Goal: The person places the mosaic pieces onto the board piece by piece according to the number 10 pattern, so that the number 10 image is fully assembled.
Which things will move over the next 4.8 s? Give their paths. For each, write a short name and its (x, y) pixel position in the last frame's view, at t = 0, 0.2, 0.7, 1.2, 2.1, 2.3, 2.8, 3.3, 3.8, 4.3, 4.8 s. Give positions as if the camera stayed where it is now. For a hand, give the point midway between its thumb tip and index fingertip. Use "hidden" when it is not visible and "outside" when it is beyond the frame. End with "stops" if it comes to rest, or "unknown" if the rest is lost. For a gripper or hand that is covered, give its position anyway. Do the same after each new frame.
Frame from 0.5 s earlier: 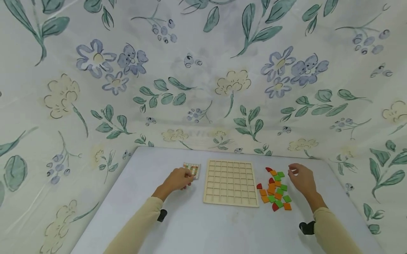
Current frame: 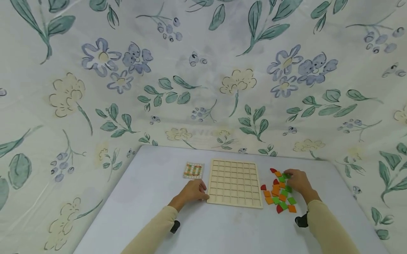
green square tile: (286, 176) (287, 176) (286, 177) (286, 171) (241, 168) stops
right hand: (275, 176) (274, 177) (274, 178) (269, 172) (228, 168) (227, 169) (228, 171) (254, 162) (261, 171) stops

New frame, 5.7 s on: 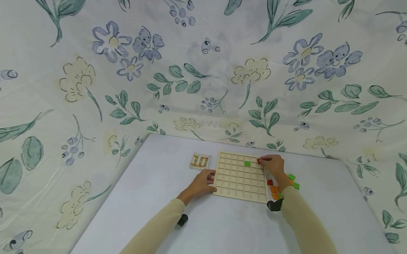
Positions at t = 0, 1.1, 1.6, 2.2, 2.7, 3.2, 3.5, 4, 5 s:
right hand: (249, 159) (241, 163) (244, 163) (272, 167) (279, 173) stops

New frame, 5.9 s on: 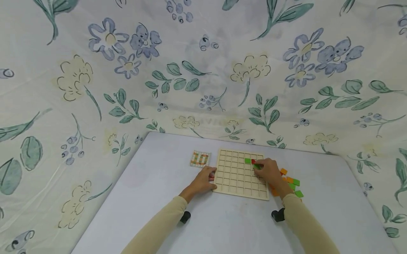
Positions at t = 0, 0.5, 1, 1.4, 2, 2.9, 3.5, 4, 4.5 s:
orange square tile: (284, 171) (284, 171) (284, 171) (284, 171) (284, 170) (270, 166) (255, 171) stops
right hand: (243, 166) (242, 166) (243, 168) (253, 164) (271, 169) (257, 166) (244, 170) (243, 174) (243, 173)

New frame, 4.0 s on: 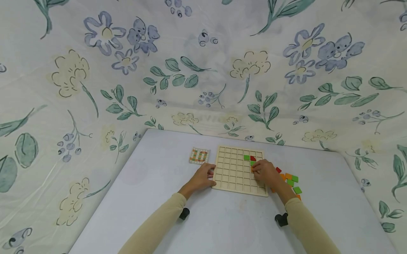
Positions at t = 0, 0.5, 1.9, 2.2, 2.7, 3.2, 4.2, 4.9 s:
green square tile: (294, 179) (294, 179) (296, 178) (296, 177) (293, 173) (257, 172) (254, 175) (254, 175)
right hand: (242, 171) (242, 170) (280, 176) (280, 177) (277, 172) (243, 172) (249, 169) (264, 168)

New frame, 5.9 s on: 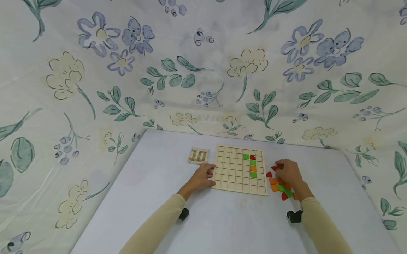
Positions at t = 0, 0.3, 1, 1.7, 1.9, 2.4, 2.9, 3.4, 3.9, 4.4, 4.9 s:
red quarter-circle tile: (275, 168) (274, 167) (268, 166) (252, 180) (252, 179) (254, 178) (255, 178) (256, 178) (254, 182) (254, 184) (254, 181)
right hand: (264, 166) (262, 167) (256, 165) (241, 175) (239, 180) (239, 181) (239, 180) (241, 179) (242, 182) stops

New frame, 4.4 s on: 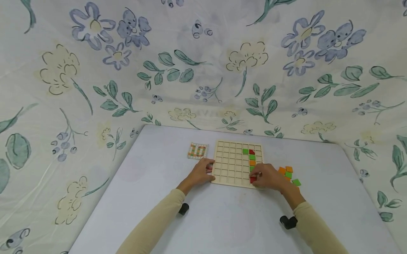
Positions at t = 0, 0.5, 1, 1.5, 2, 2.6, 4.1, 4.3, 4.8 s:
green square tile: (296, 182) (296, 182) (296, 182) (297, 181) (297, 181) (298, 180) (246, 176) stops
right hand: (239, 179) (239, 178) (240, 177) (253, 169) (279, 178) (284, 179) (232, 175) (232, 177) (240, 171)

